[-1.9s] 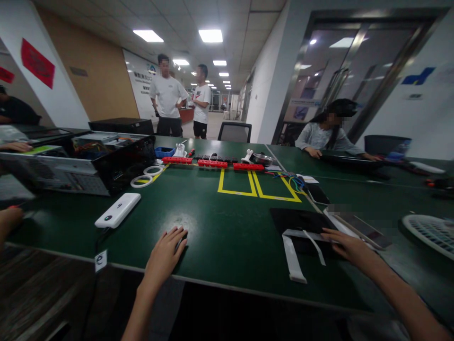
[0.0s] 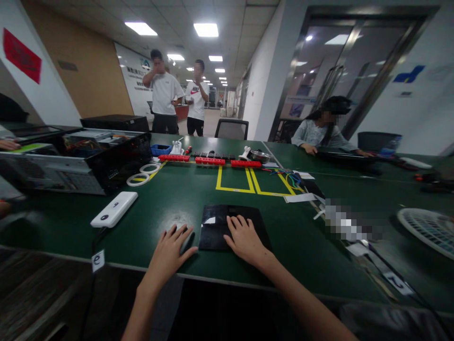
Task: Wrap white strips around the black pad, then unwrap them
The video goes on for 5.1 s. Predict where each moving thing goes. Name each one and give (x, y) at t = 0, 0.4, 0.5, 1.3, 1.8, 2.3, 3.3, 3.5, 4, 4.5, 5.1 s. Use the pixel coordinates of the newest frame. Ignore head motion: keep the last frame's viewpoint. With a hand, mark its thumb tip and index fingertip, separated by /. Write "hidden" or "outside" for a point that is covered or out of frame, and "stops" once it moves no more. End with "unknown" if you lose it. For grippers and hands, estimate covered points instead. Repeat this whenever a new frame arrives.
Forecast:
white ribbon cable strip with tape: (327, 210) (327, 210) (327, 210) (331, 212) (321, 192) (237, 224) (231, 227) (231, 227) (233, 226) (235, 229) (241, 229)
left hand: (194, 247)/(194, 228) (204, 246)/(206, 230) (204, 245)/(206, 229) (206, 238)/(207, 225) (206, 238)/(208, 225) (191, 227)/(197, 220) (232, 255)/(229, 230) (231, 257)/(231, 232) (229, 255)/(231, 233) (213, 238)/(215, 217) (189, 233)/(192, 225)
right hand: (225, 235)/(224, 218) (255, 220)/(251, 210) (275, 216)/(274, 206) (346, 224)/(340, 223) (334, 206)/(332, 198) (256, 223)/(245, 220) (243, 237)/(236, 232) (244, 237)/(236, 234) (250, 245)/(238, 232) (251, 240)/(242, 228) (207, 241)/(201, 223)

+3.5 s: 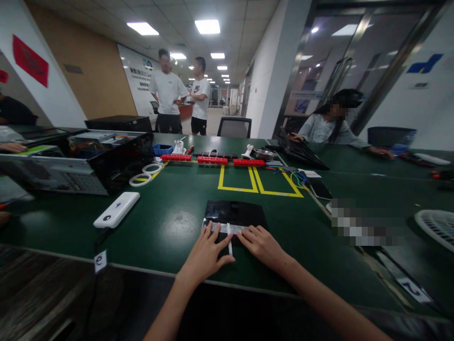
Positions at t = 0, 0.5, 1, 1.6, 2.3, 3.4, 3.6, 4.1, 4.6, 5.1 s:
glossy black pad: (235, 220) (235, 220) (236, 222) (239, 223) (302, 223) (302, 225) (303, 225) (293, 228) (245, 230) (230, 224)
white ribbon cable strip with tape: (232, 229) (234, 228) (236, 232) (243, 231) (310, 233) (334, 216) stops
left hand: (233, 259)/(233, 233) (232, 257)/(233, 234) (215, 239)/(217, 218) (190, 234)/(194, 226) (191, 234)/(194, 227) (191, 235)/(194, 227) (192, 235)/(195, 227) (192, 236)/(195, 227) (206, 248)/(206, 230) (206, 242)/(207, 227)
right hand: (247, 239)/(238, 236) (253, 247)/(241, 233) (254, 243)/(245, 230) (208, 243)/(203, 224) (284, 237)/(273, 222) (310, 218)/(303, 212) (312, 221)/(311, 215) (298, 225)/(302, 215) (252, 232)/(252, 219) (239, 227)/(237, 212)

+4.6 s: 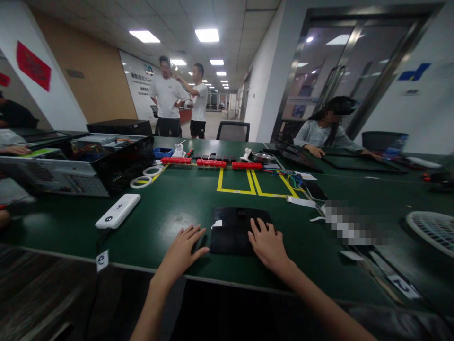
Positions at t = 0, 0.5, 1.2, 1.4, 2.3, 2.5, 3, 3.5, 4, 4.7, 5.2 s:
glossy black pad: (243, 230) (228, 224) (229, 225) (229, 225) (228, 221) (228, 221) (228, 221) (228, 221) (228, 221) (229, 224) (232, 223)
white ribbon cable strip with tape: (327, 218) (327, 218) (326, 217) (324, 217) (227, 226) (224, 225) (223, 227) (223, 228) (223, 227) (227, 233) (231, 232)
left hand: (206, 247)/(206, 230) (206, 241)/(206, 227) (205, 241)/(207, 227) (205, 241)/(207, 226) (203, 239)/(208, 227) (214, 247)/(219, 230) (220, 251)/(219, 231) (220, 252)/(220, 234) (217, 246)/(220, 233) (180, 230)/(183, 221) (177, 234)/(181, 228)
right hand: (250, 232)/(250, 220) (237, 227)/(235, 213) (333, 224)/(328, 227) (331, 221)/(327, 227) (238, 230)/(229, 227) (231, 232)/(224, 228) (229, 236)/(223, 233) (229, 240)/(222, 235) (223, 255)/(219, 235) (209, 231)/(205, 226) (200, 241)/(196, 226)

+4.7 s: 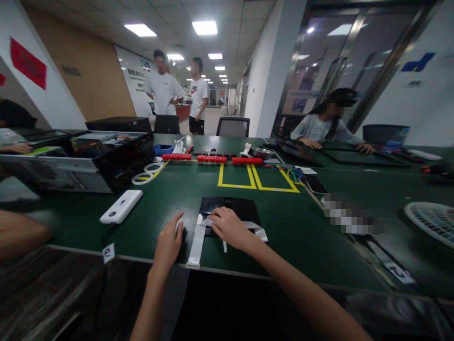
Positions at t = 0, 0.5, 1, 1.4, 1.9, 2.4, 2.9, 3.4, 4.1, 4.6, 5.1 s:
glossy black pad: (230, 217) (233, 216) (287, 213) (301, 213) (301, 214) (301, 214) (301, 214) (298, 213) (248, 221) (231, 222) (233, 223)
white ribbon cable strip with tape: (228, 224) (233, 223) (289, 218) (300, 217) (302, 218) (304, 219) (310, 203) (321, 193) stops
left hand: (182, 223)/(185, 214) (180, 227)/(183, 221) (181, 228)/(183, 222) (181, 228)/(183, 223) (181, 228)/(184, 223) (181, 228)/(184, 223) (181, 228)/(185, 224) (181, 228)/(185, 224) (214, 247)/(215, 227) (206, 240)/(210, 226) (207, 240)/(209, 226)
right hand: (210, 224)/(207, 219) (202, 234)/(198, 219) (262, 220)/(253, 209) (288, 210)/(280, 207) (307, 212)/(315, 217) (328, 209)/(328, 209) (324, 207)/(330, 209) (300, 212)/(299, 205) (238, 223)/(241, 210) (241, 222)/(234, 210) (319, 203)/(329, 201)

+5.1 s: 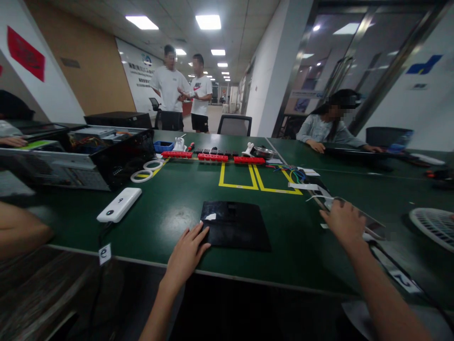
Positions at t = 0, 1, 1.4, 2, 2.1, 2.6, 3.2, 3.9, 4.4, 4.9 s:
white ribbon cable strip with tape: (326, 198) (306, 184) (239, 227) (230, 231) (230, 230) (229, 228) stops
left hand: (207, 243)/(209, 228) (199, 233)/(200, 220) (216, 232)/(217, 224) (213, 243)/(215, 227) (212, 242)/(215, 227) (212, 237)/(214, 227) (213, 236)/(215, 225) (218, 241)/(213, 222) stops
right hand: (324, 207)/(334, 206) (325, 201)/(321, 191) (273, 233)/(251, 227) (255, 236)/(236, 232) (254, 236)/(236, 232) (243, 235)/(232, 220) (268, 237)/(258, 224) (226, 250)/(218, 229) (225, 257)/(218, 230) (255, 256)/(245, 232)

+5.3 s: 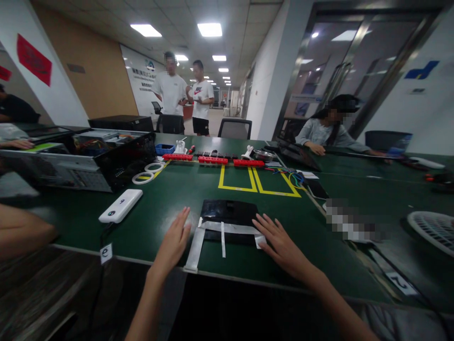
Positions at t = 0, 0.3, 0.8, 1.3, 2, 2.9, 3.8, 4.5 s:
glossy black pad: (230, 222) (231, 222) (258, 219) (301, 220) (299, 221) (297, 222) (261, 227) (233, 226)
white ribbon cable strip with tape: (227, 227) (227, 227) (257, 225) (303, 226) (306, 227) (306, 206) stops
left hand: (190, 225)/(191, 211) (179, 230)/(181, 222) (180, 231)/(182, 222) (181, 231)/(181, 222) (181, 232)/(182, 222) (181, 231)/(182, 222) (182, 231)/(182, 222) (194, 247)/(198, 228)
right hand: (258, 243)/(251, 221) (213, 235)/(208, 216) (241, 232)/(232, 217) (287, 232)/(277, 217) (310, 231)/(315, 229) (302, 220)/(303, 214) (255, 232)/(259, 219) (226, 233)/(233, 217)

